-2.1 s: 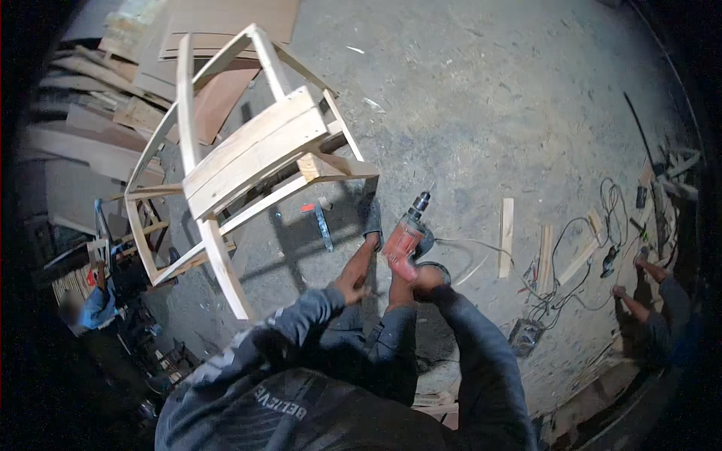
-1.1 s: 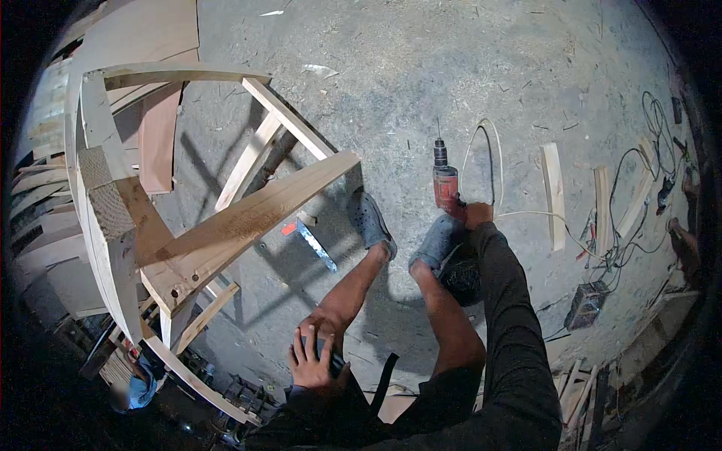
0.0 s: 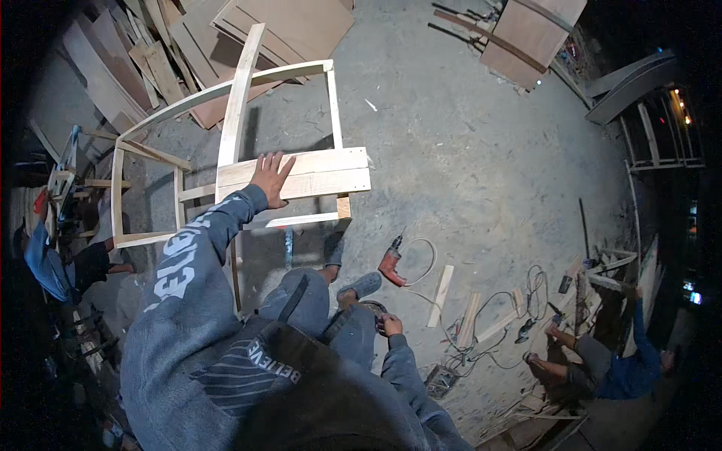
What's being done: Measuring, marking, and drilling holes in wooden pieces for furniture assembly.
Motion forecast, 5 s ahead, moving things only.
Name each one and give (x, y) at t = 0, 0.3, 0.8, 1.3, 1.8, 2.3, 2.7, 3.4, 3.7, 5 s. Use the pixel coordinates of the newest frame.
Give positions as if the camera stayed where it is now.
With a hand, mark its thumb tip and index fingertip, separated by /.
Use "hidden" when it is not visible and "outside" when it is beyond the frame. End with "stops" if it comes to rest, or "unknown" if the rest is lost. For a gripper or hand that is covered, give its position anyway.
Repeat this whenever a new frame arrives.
pair of wooden planks with drilled holes: (293, 176) (304, 215) (235, 325) (135, 361) (97, 373) (67, 335) (47, 286) (29, 232) (36, 203) hidden
left hand: (287, 204)/(294, 155) (300, 234)/(320, 199) (241, 307)/(271, 282) (183, 332)/(188, 314) (130, 339)/(136, 326) (104, 305)/(111, 296) (87, 266)/(96, 262) (64, 218)/(67, 211) unknown
right hand: (383, 314)/(381, 314) (354, 285)/(359, 270) (287, 344)/(299, 316) (210, 370)/(200, 350) (153, 369)/(138, 352) (118, 328)/(106, 308) (99, 295)/(88, 263) (75, 228)/(75, 205) (79, 196)/(76, 174) (98, 165)/(100, 159)

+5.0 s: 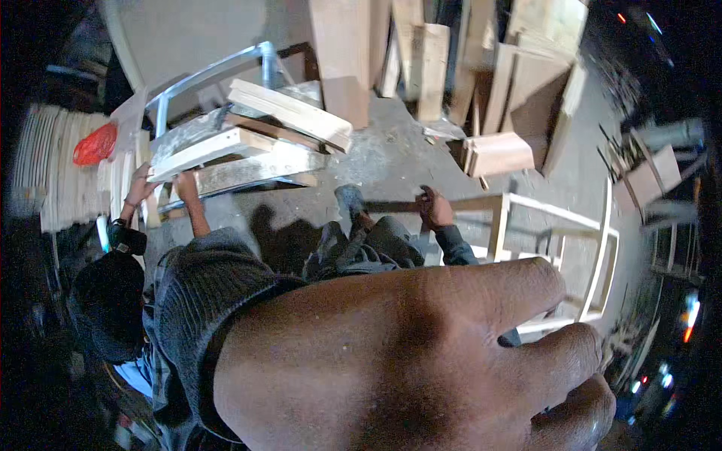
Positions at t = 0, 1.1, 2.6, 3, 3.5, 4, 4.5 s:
left hand: (503, 344)/(532, 306) outside (526, 387)/(523, 384) (520, 390)/(518, 385) (554, 372)/(551, 368) (540, 369)/(539, 364) (542, 355)/(541, 350)
right hand: (416, 200)/(420, 189) (378, 414)/(376, 410) outside (484, 440)/(482, 440) (531, 418)/(528, 419) (536, 390)/(536, 390) (539, 380)/(543, 379)

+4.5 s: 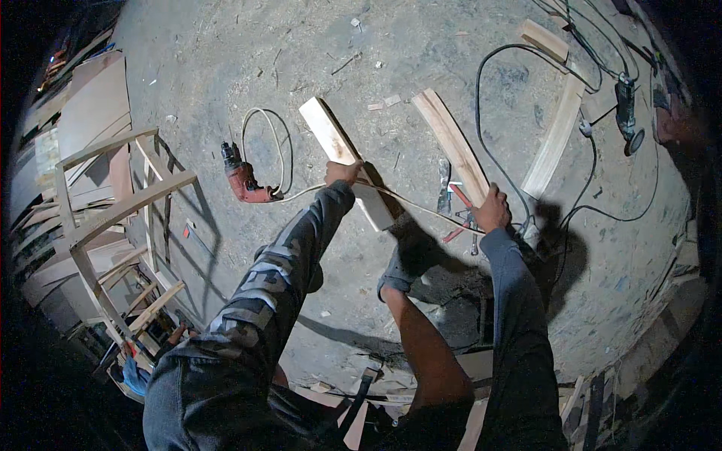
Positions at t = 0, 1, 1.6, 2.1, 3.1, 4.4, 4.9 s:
pale wooden plank with a knot: (345, 161) (78, 396) (77, 391) (64, 347) (74, 264) (82, 250) (74, 257)
wooden plank with reddish grain: (453, 149) (71, 389) (70, 382) (51, 332) (72, 246) (77, 237) (78, 237)
left hand: (359, 166)/(340, 164) (92, 417)/(82, 369) (77, 389)/(74, 374) (60, 346)/(61, 330) (75, 258)/(83, 247) (87, 272)/(90, 269) (83, 274)/(70, 250)
right hand: (475, 207)/(497, 185) outside (112, 432)/(96, 411) (67, 366)/(49, 347) (65, 257)/(61, 253) unknown

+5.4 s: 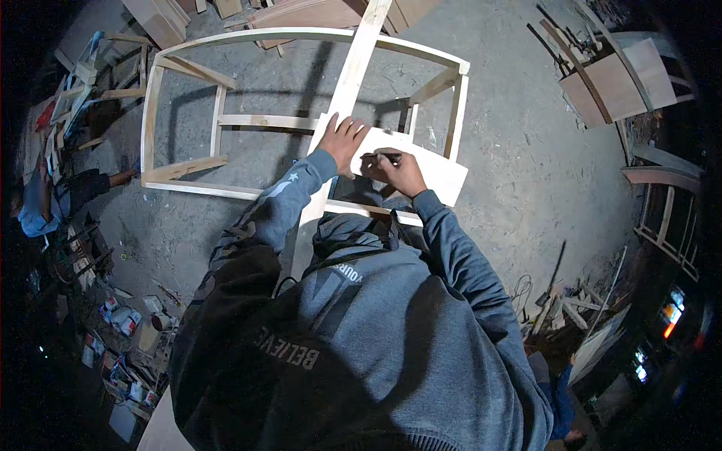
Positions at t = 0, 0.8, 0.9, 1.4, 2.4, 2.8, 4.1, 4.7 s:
metal try square with orange handle: (331, 184) (331, 184) (331, 184) (331, 184) (331, 184) (331, 184) (321, 189) (323, 224)
black pen: (384, 156) (390, 153) (380, 175) (435, 198) (455, 245) (446, 278) hidden hidden
left hand: (350, 175)/(366, 127) (350, 177)/(363, 126) (352, 175)/(366, 126) (370, 182)/(406, 145) (400, 152)/(396, 135) (383, 189)/(396, 141) (319, 290)/(304, 278) (317, 288)/(305, 275)
right hand: (379, 158)/(376, 154) (392, 163)/(391, 150) (378, 181)/(374, 170) (434, 198)/(435, 192) (450, 244)/(452, 237) (444, 278)/(445, 273) (322, 196)/(334, 193) (334, 226)/(336, 224)

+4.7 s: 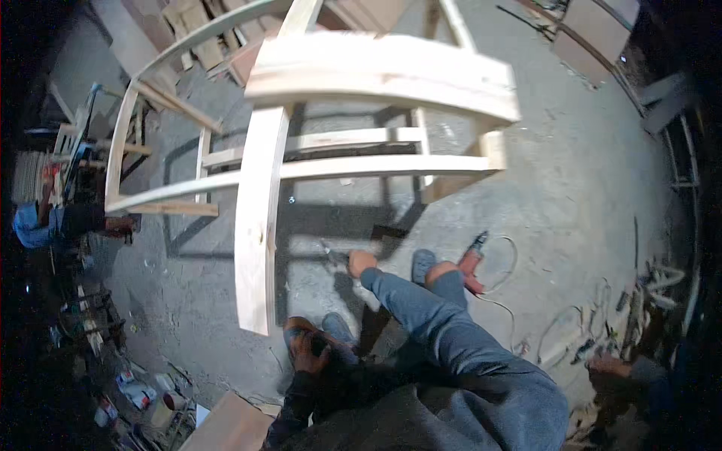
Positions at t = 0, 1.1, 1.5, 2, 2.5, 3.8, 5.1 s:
metal try square with orange handle: (336, 256) (450, 137) (442, 118) (442, 119) (440, 119) (440, 119) (432, 121)
black pen: hidden (536, 151) (523, 147) (526, 146) (525, 142) (523, 148) (520, 101)
left hand: (333, 349)/(314, 330) (425, 135)/(419, 111) (399, 120)/(417, 92) (400, 124)/(416, 98) (401, 125)/(416, 102) stops
right hand: (353, 259)/(357, 257) (513, 136)/(513, 134) (505, 134)/(507, 137) (506, 131)/(507, 136) (507, 134)/(508, 137) (510, 138)/(509, 138) (492, 86)/(485, 92)

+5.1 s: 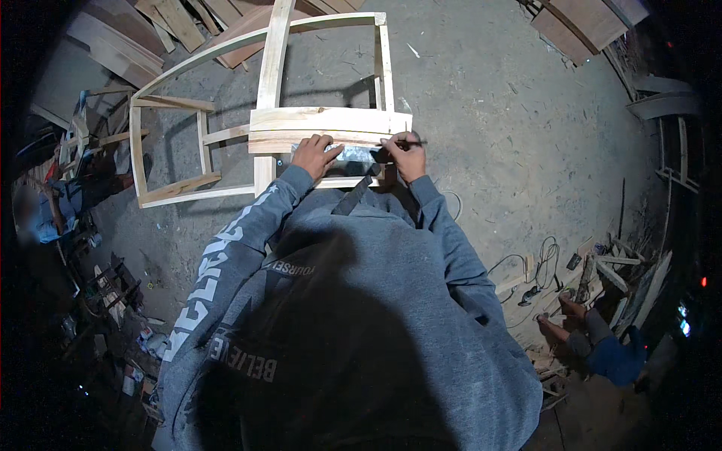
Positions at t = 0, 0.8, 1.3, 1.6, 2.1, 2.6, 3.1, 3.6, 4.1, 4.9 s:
metal try square with orange handle: (353, 154) (350, 154) (352, 154) (353, 154) (359, 154) (365, 117) stops
black pen: (407, 143) (386, 144) (389, 143) (401, 140) (421, 162) (419, 129) (423, 129) (424, 132) (424, 132) (430, 128)
left hand: (332, 162)/(342, 148) (332, 162)/(342, 148) (334, 162)/(343, 148) (332, 162)/(341, 149) (334, 161)/(343, 147) (337, 124)/(342, 109) stops
right hand: (387, 138)/(386, 136) (372, 146)/(373, 142) (372, 146)/(377, 143) (388, 139)/(386, 134) (413, 155)/(417, 145) (412, 126)/(417, 114) (415, 127)/(417, 113) (414, 127)/(417, 115) (414, 126)/(415, 116) (423, 116)/(426, 107)

